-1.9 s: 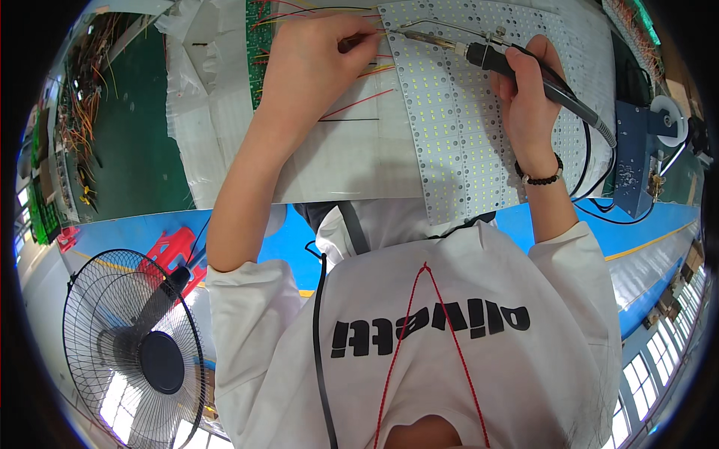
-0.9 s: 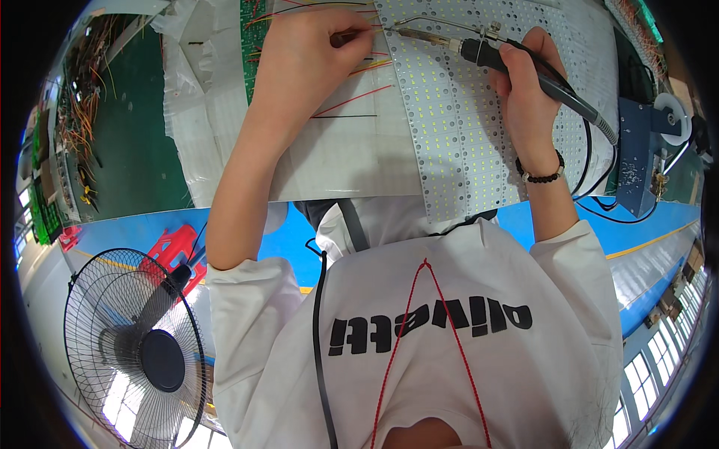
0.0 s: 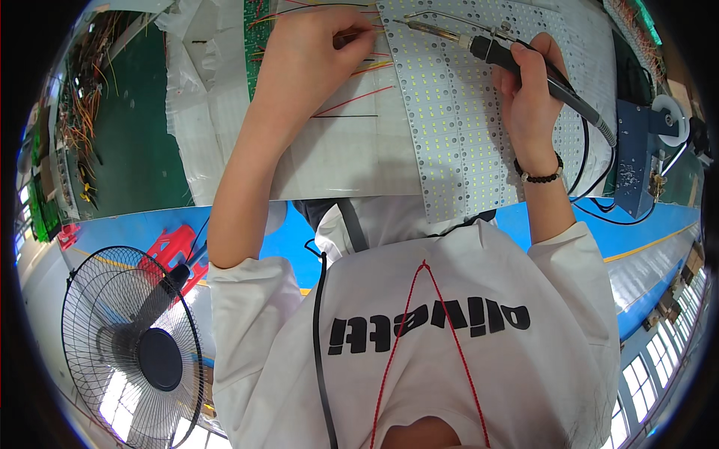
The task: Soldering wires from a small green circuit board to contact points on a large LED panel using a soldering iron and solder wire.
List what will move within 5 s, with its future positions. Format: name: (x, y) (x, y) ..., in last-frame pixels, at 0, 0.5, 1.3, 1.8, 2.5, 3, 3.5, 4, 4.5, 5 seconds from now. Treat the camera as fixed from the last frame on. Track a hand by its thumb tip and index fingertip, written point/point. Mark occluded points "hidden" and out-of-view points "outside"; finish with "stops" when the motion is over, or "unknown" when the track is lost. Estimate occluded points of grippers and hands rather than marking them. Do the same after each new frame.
left hand: (368, 38)/(366, 26) (363, 70)/(365, 54) (364, 49)/(364, 42) (364, 50)/(364, 40) (364, 50)/(364, 40) (367, 50)/(366, 43) (244, 90)/(234, 73) (304, 85)/(309, 70) (328, 81)/(331, 66) (369, 66)/(367, 56)
right hand: (518, 46)/(529, 65) (515, 47)/(526, 68) (513, 51)/(523, 72) (509, 56)/(523, 76) (508, 57)/(520, 73) (520, 54)/(530, 77) (530, 52)/(535, 68) (525, 53)/(532, 73) (518, 49)/(529, 71) (518, 47)/(528, 69)

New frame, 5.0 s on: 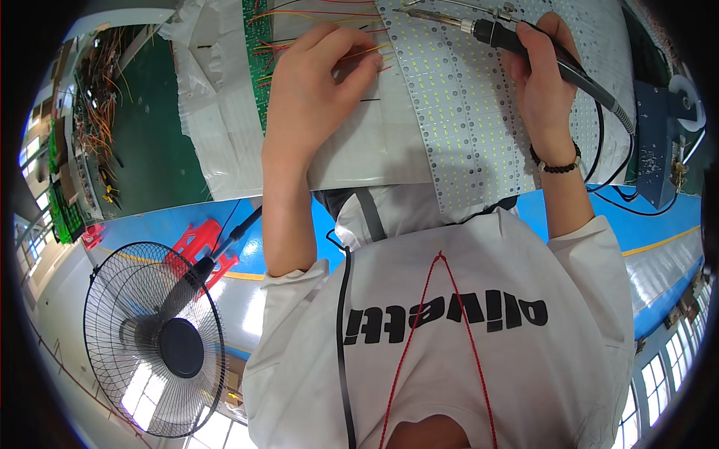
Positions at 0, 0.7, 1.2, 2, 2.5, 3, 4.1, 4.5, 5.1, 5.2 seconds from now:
black-handled soldering iron with solder feed tube: (507, 39) (507, 41) (507, 43) (505, 61) (502, 61) (502, 62) (504, 61) (508, 60) stops
left hand: (372, 57)/(369, 47) (370, 44)/(364, 34) (372, 46)/(371, 33) (373, 41)/(371, 34) (376, 42)/(371, 34) (376, 42)/(371, 34) (377, 43)/(372, 35) (377, 43)/(373, 34) (375, 53)/(376, 39) (378, 57)/(379, 44)
right hand: (523, 27)/(536, 49) (523, 30)/(537, 52) (523, 31)/(536, 51) (524, 48)/(542, 69) (520, 48)/(537, 69) (518, 50)/(538, 69) (522, 48)/(540, 68) (527, 47)/(543, 68) stops

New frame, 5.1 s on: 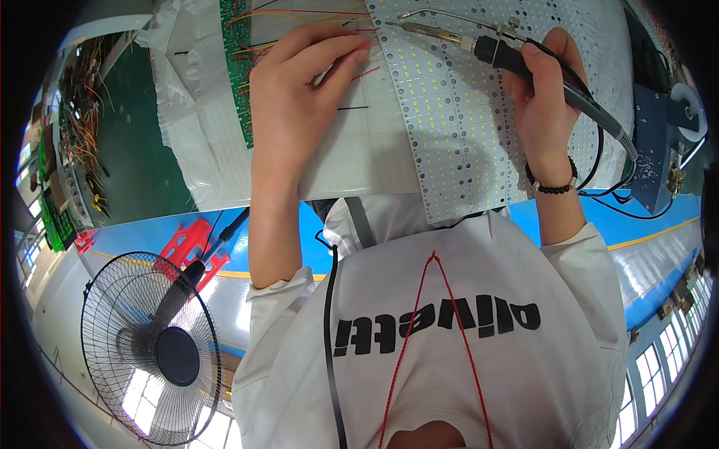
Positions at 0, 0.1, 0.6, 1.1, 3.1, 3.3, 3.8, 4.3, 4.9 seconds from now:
black-handled soldering iron with solder feed tube: (509, 57) (510, 58) (521, 48) (516, 69) (509, 75) (515, 72) (513, 71) (514, 68) (514, 65)
left hand: (361, 54)/(362, 39) (365, 58)/(366, 44) (354, 65)/(351, 58) (363, 63)/(357, 52) (364, 61)/(361, 50) (365, 61)/(360, 51) (294, 103)/(281, 83) (275, 113)/(271, 103) (344, 90)/(340, 87)
right hand: (530, 47)/(542, 70) (533, 47)/(544, 71) (544, 38)/(555, 62) (533, 55)/(548, 80) (526, 63)/(545, 82) (530, 61)/(547, 81) (534, 60)/(548, 81) (530, 56)/(546, 79) (533, 54)/(547, 78)

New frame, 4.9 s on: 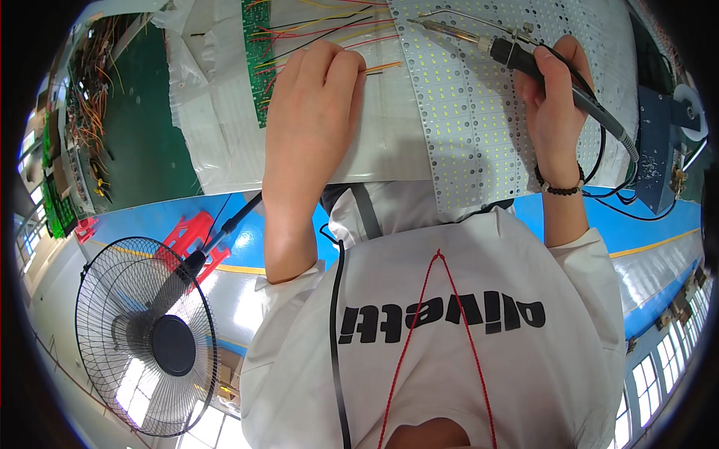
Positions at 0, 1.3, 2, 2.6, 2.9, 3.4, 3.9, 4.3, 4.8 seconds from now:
left hand: (358, 79)/(355, 74) (352, 55)/(349, 47) (372, 48)/(365, 44) (374, 50)/(369, 44) (373, 50)/(369, 44) (375, 48)/(370, 42) (373, 48)/(369, 42) (373, 50)/(369, 44) (364, 70)/(362, 60)

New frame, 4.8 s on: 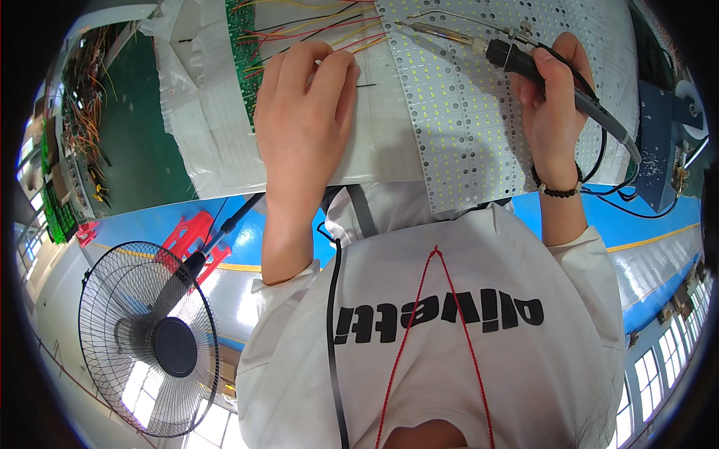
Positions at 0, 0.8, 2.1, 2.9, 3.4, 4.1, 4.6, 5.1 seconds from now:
black-handled soldering iron with solder feed tube: (519, 62) (518, 60) (521, 62) (518, 79) stops
left hand: (352, 69)/(349, 59) (308, 98)/(316, 80) (380, 68)/(372, 65) stops
right hand: (542, 50)/(553, 72) (541, 48)/(552, 72) (541, 53)/(556, 74) (534, 67)/(553, 85) (528, 68)/(550, 86) (537, 66)/(554, 83) (531, 67)/(550, 86) (541, 65)/(556, 85)

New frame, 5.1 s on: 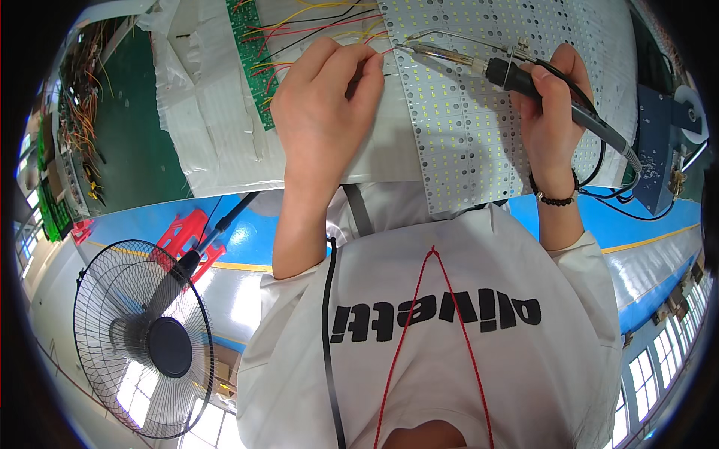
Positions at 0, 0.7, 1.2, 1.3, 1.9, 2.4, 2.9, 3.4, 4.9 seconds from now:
black-handled soldering iron with solder feed tube: (518, 80) (511, 73) (510, 73) (509, 73) (514, 72) (509, 71) (518, 69) (519, 64) (601, 131)
green circuit board strip with colored wires: (253, 56) (246, 58) (248, 59) (247, 60) (247, 60) (247, 60) (252, 55) (256, 13) outside
left hand: (378, 63)/(370, 61) (371, 47)/(367, 40) (377, 48)/(375, 39) (377, 48)/(375, 39) (379, 49)/(372, 40) (377, 50)/(371, 41) (247, 82)/(243, 87) (236, 40)/(238, 40) (91, 79)/(81, 79)
right hand: (542, 68)/(556, 87) (533, 64)/(548, 82) (533, 63)/(546, 82) (531, 62)/(547, 83) (534, 61)/(549, 81) (532, 61)/(546, 80) (537, 58)/(549, 78) (540, 54)/(553, 78) (618, 132)/(612, 153)

